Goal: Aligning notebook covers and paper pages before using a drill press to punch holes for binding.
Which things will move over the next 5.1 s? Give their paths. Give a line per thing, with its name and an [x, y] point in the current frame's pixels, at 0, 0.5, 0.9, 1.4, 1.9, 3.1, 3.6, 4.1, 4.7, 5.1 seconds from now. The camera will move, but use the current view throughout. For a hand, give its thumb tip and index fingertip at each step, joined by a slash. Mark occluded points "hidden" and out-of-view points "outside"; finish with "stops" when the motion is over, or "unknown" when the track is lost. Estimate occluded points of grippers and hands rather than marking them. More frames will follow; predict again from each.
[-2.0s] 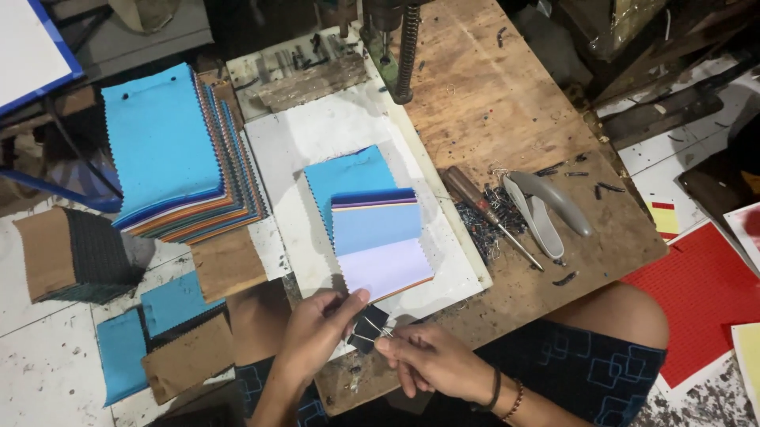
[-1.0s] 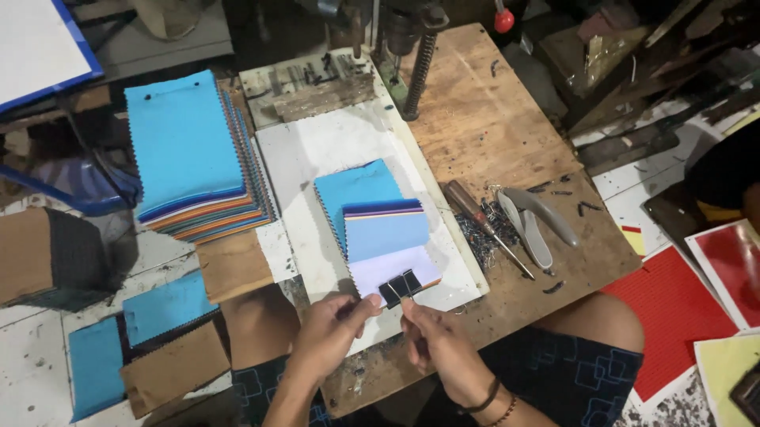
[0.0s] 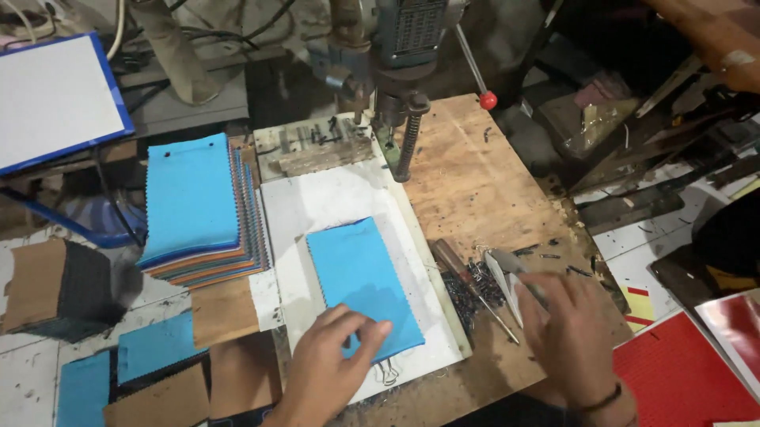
blue-topped fabric swatch booklet: [363, 291] [371, 295] [381, 308] [375, 306] [365, 305] [377, 309] [373, 315] [368, 313] [377, 314] [366, 313]
grey plier-style stapler: [513, 285] [501, 252] [394, 260] [368, 263] [370, 266] [368, 256] [343, 237] [371, 262] [366, 258] [362, 259]
left hand: [383, 323]/[373, 341] [352, 256]/[345, 250] [339, 249]/[335, 240] [332, 255]/[325, 254] [331, 256]/[324, 256] [334, 255]/[333, 249] [336, 259]/[332, 253] [335, 255]/[333, 247] stops
right hand: [514, 296]/[519, 280] [494, 254]/[496, 236] [380, 260]/[383, 239] [357, 265]/[360, 251] [370, 278]/[363, 249] [361, 262]/[364, 245] [340, 249]/[340, 229] [365, 270]/[368, 245] [359, 264]/[365, 246] [357, 271]/[356, 249]

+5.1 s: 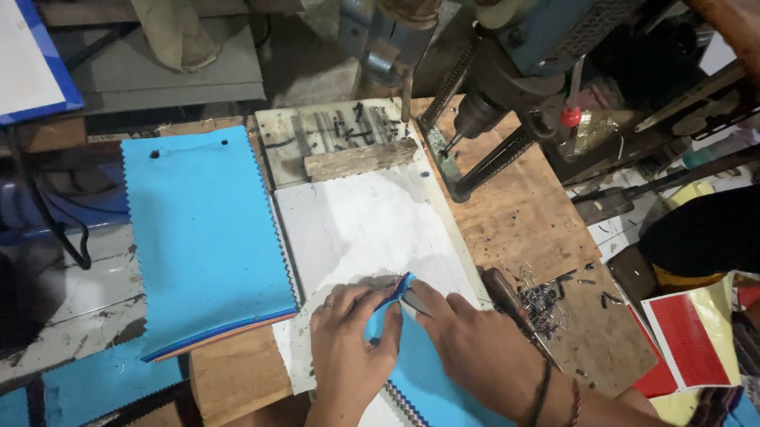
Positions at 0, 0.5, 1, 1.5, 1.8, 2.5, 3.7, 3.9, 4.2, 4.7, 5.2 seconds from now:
blue-topped fabric swatch booklet: [425, 370] [432, 375] [439, 371] [420, 369] [414, 366] [445, 365] [447, 383] [438, 386] [430, 350] stops
grey plier-style stapler: [418, 304] [419, 308] [457, 289] [554, 349] [574, 356] [596, 347] stops
left hand: [395, 307]/[394, 291] [397, 310]/[392, 301] [397, 313]/[391, 305] [362, 282]/[372, 277] [364, 273]/[366, 278] [460, 368]/[436, 326] outside/[422, 411] outside/[391, 390] outside/[365, 360] outside/[374, 399] outside
right hand: [421, 325]/[415, 295] [432, 330]/[420, 290] [478, 316]/[465, 275] [565, 338]/[544, 311] [596, 342]/[576, 317] [433, 281]/[398, 281] [543, 400]/[512, 358] [507, 424]/[491, 363] [541, 414]/[519, 332] [528, 416]/[505, 335] outside

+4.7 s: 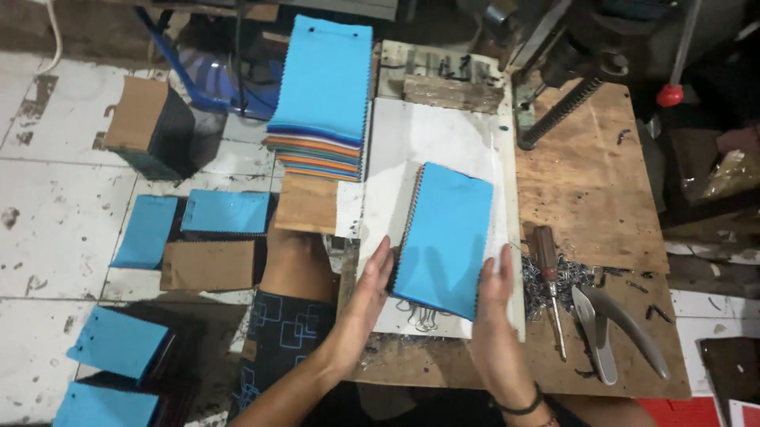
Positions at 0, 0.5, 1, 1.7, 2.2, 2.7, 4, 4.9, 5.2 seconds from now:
blue-topped fabric swatch booklet: [444, 241] [444, 240] [446, 238] [445, 235] [441, 239] [445, 241] [443, 239] [462, 195] [463, 151]
black binder clip: [425, 317] [425, 317] [425, 317] [425, 317] [423, 315] [379, 274] [377, 277] hidden hidden
left hand: [370, 268]/[388, 236] [389, 310]/[381, 304] [390, 304]/[390, 287] [392, 300]/[394, 291] [400, 303]/[408, 277] [363, 255]/[396, 231] [411, 242]/[372, 257] [422, 164]/[404, 135] [436, 114]/[411, 93]
right hand: [498, 279]/[513, 245] [434, 315]/[441, 288] [435, 315]/[441, 291] [443, 304]/[446, 289] [476, 185]/[469, 170] [511, 209]/[538, 235] [514, 211]/[505, 209] [530, 202]/[525, 198] [525, 150]/[523, 147]

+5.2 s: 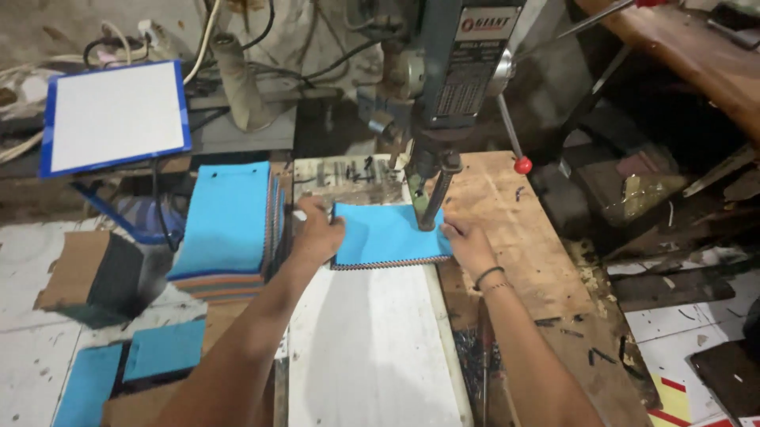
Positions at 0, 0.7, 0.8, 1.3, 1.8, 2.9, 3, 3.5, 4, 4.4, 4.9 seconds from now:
blue-topped fabric swatch booklet: [389, 235] [376, 222] stops
left hand: [344, 217]/[320, 203] [330, 210]/[308, 192] [339, 229]/[322, 201] [334, 258]/[336, 239] [332, 260]/[337, 241] [335, 262]/[338, 240] [335, 263]/[338, 241] [387, 256]/[383, 222] [414, 256]/[395, 198] [390, 257]/[354, 198] [387, 257]/[353, 199]
right hand: [439, 224]/[439, 220] [431, 214]/[429, 209] [430, 211]/[427, 208] [437, 213]/[430, 216] [438, 211]/[431, 208] [466, 209]/[460, 199] [522, 182]/[498, 173] [545, 22]/[569, 55] outside/[511, 29] outside outside

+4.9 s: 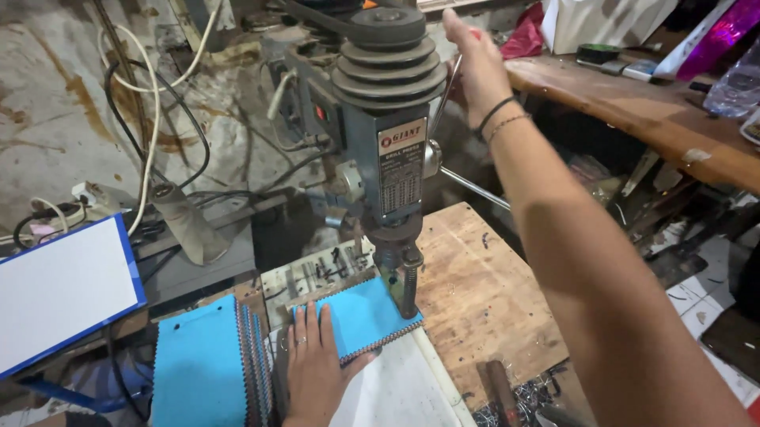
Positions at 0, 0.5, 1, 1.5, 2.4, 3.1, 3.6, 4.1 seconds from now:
left hand: [376, 355]/[325, 306] [369, 362]/[313, 310] stops
right hand: [449, 19]/[448, 42] [511, 57]/[519, 83] [522, 104]/[540, 125] [458, 149]/[501, 169] [466, 146]/[502, 158] [462, 148]/[499, 159] [463, 146]/[501, 160] [466, 149]/[514, 165]

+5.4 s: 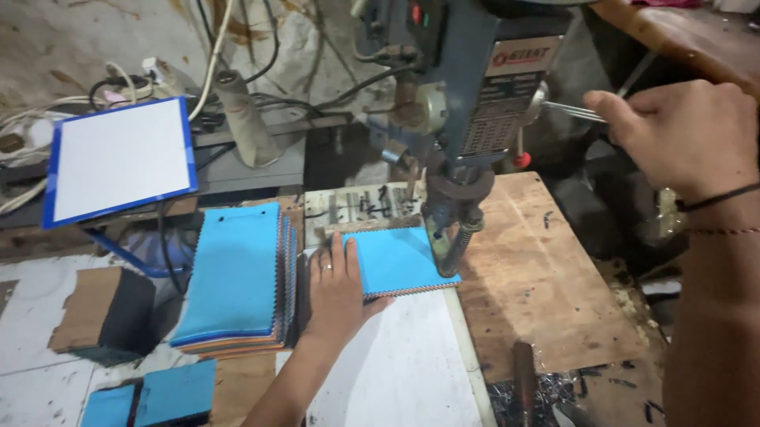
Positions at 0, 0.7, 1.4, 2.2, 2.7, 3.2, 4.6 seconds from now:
right hand: [591, 96]/[648, 142] [618, 94]/[661, 149] [620, 98]/[658, 154] [622, 104]/[654, 169] [623, 108]/[643, 176] [623, 113]/[638, 180] [616, 121]/[596, 168]

